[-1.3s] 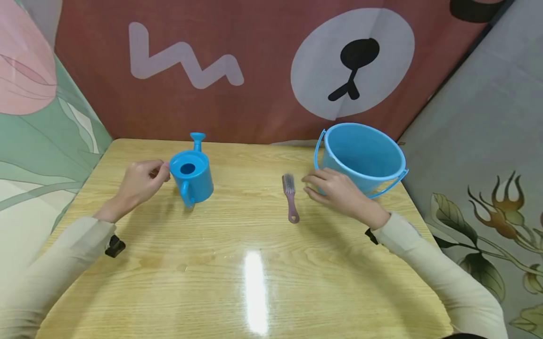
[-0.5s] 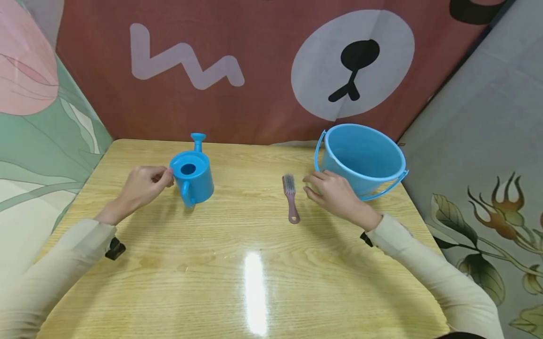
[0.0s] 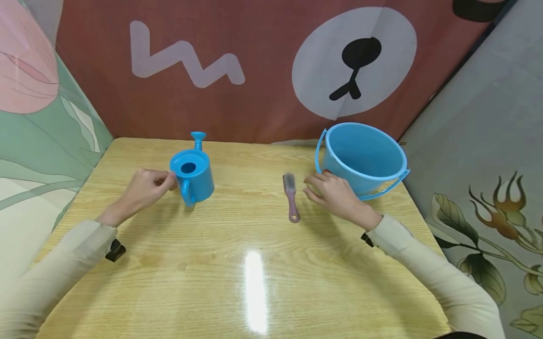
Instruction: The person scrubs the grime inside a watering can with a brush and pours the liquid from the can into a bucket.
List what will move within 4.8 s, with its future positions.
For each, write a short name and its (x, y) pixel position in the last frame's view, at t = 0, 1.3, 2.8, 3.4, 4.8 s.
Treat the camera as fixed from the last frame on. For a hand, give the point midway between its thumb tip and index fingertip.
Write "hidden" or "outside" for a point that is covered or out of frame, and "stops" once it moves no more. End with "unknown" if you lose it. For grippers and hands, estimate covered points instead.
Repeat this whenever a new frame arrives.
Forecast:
left hand: (177, 182) (186, 188) (190, 193) stops
right hand: (307, 187) (300, 198) (300, 207) (298, 209) (301, 214)

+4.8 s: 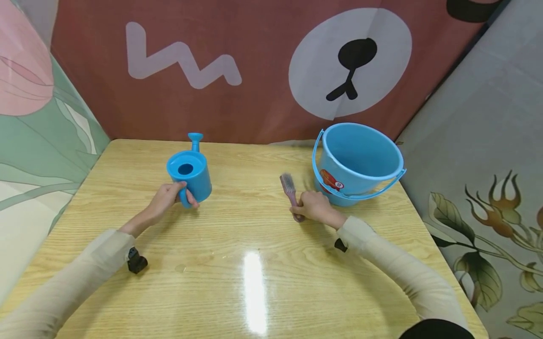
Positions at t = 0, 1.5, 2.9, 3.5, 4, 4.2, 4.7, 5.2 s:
blue plastic watering can: (191, 175) (191, 176) (190, 175) (190, 175) (191, 174) (192, 174) (201, 172) (204, 171)
purple scrub brush: (292, 196) (291, 194) (294, 188) (294, 187) (291, 187) (290, 186) (289, 185) (287, 182)
right hand: (298, 214) (301, 212) (301, 197) (301, 197) (298, 195) (297, 195) stops

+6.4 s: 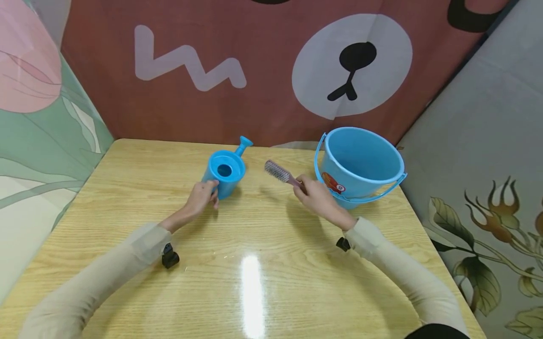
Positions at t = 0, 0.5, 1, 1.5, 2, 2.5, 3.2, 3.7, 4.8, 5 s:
purple scrub brush: (285, 176) (282, 173) (276, 173) (271, 172) (267, 173) (260, 172) (254, 173) (251, 173) stops
left hand: (216, 191) (219, 190) (221, 192) (222, 192) (224, 193) stops
right hand: (296, 185) (294, 183) (289, 182) (284, 180) (282, 179) (278, 177) (271, 175) (267, 173) (264, 169) (264, 166)

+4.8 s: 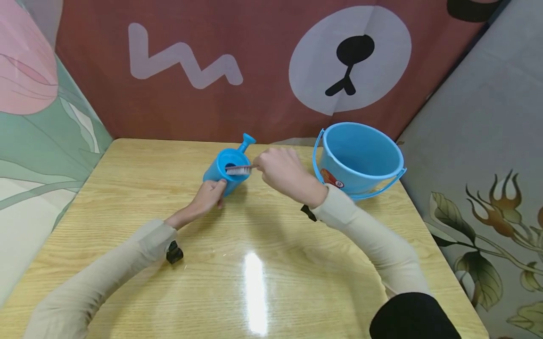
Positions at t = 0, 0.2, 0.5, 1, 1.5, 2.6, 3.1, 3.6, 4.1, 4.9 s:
right hand: (260, 167) (260, 163) (266, 161) (265, 159) (259, 159) (242, 161) (240, 164) (241, 168) (243, 170) (245, 172)

